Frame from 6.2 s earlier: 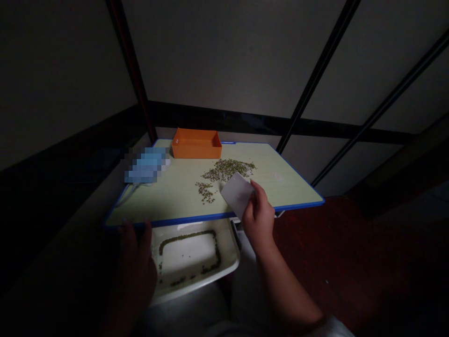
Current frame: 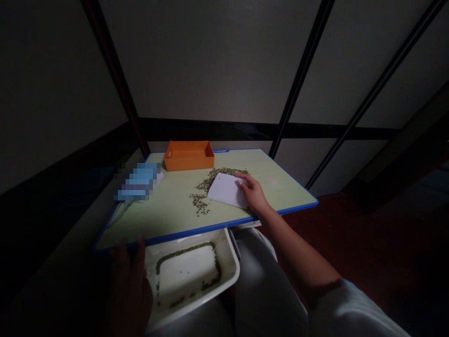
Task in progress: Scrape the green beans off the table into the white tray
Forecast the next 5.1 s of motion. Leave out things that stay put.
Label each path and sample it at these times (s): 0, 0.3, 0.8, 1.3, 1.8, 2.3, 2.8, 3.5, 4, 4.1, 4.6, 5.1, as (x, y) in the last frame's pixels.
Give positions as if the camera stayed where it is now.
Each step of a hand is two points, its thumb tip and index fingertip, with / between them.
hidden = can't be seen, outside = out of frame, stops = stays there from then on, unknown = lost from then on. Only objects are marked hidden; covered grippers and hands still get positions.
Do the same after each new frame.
white plastic scraper: (228, 190) (221, 193) (214, 196) (231, 197) (231, 197) (231, 199) (230, 198) (231, 199) (229, 199) (229, 198) (230, 211) (235, 210)
right hand: (237, 182)/(233, 177) (232, 185)/(227, 179) (225, 186)/(221, 181) (241, 186)/(238, 182) (242, 187)/(240, 183) (242, 188)/(238, 184) (240, 188)/(237, 184) (241, 188)/(237, 185) (240, 188)/(236, 185) (241, 187)/(238, 184) (248, 204)/(242, 195) (252, 202)/(246, 195)

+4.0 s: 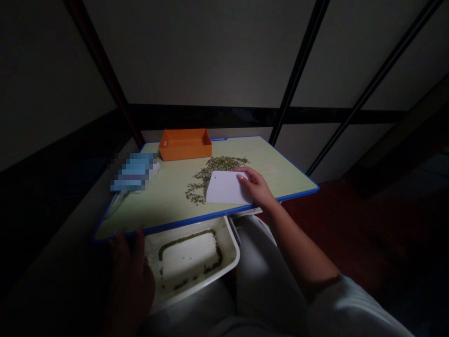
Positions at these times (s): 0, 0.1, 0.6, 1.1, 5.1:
white plastic scraper: (227, 187) (227, 186) (228, 199) (233, 198) (274, 165)
right hand: (238, 176)/(234, 173) (239, 175)/(236, 171) (246, 191)/(240, 183) (250, 190)/(244, 183) (283, 173)/(284, 160)

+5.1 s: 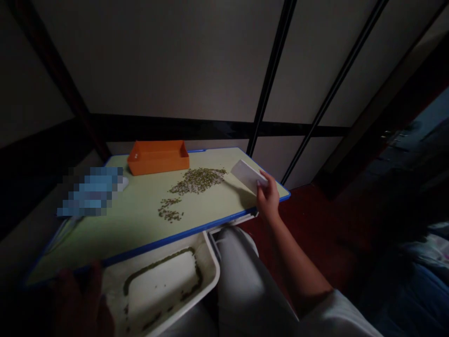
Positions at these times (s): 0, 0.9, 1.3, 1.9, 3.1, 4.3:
white plastic scraper: (249, 177) (207, 200) (206, 199) (207, 201) (204, 205) (201, 214)
right hand: (258, 184)/(258, 172) (219, 193)/(218, 183) (217, 193)/(216, 184) (217, 194)/(216, 184) (215, 197)/(213, 187) (211, 204)/(208, 194)

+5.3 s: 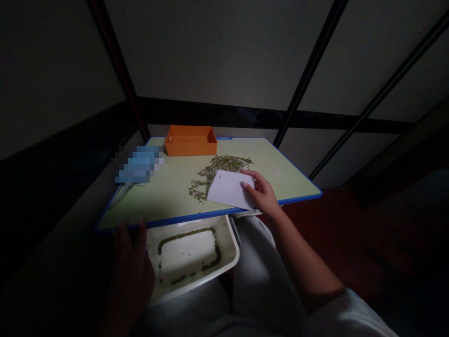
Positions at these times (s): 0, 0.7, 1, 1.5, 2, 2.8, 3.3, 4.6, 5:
right hand: (242, 183)/(241, 173) (241, 183)/(240, 173) (240, 184)/(239, 174) (238, 188)/(236, 177) (239, 189)/(236, 177) (242, 184)/(240, 173) (241, 183)/(241, 173) (236, 190)/(233, 176) (236, 190)/(234, 176)

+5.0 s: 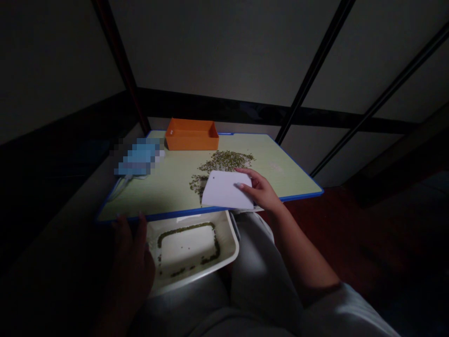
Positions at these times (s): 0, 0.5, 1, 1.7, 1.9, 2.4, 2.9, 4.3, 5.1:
right hand: (238, 185)/(235, 171) (236, 186)/(233, 172) (235, 190)/(231, 176) (238, 183)/(238, 170) (235, 185)/(234, 171) (237, 183)/(237, 170) (241, 194)/(241, 180) (234, 203)/(233, 188) (241, 202)/(239, 189)

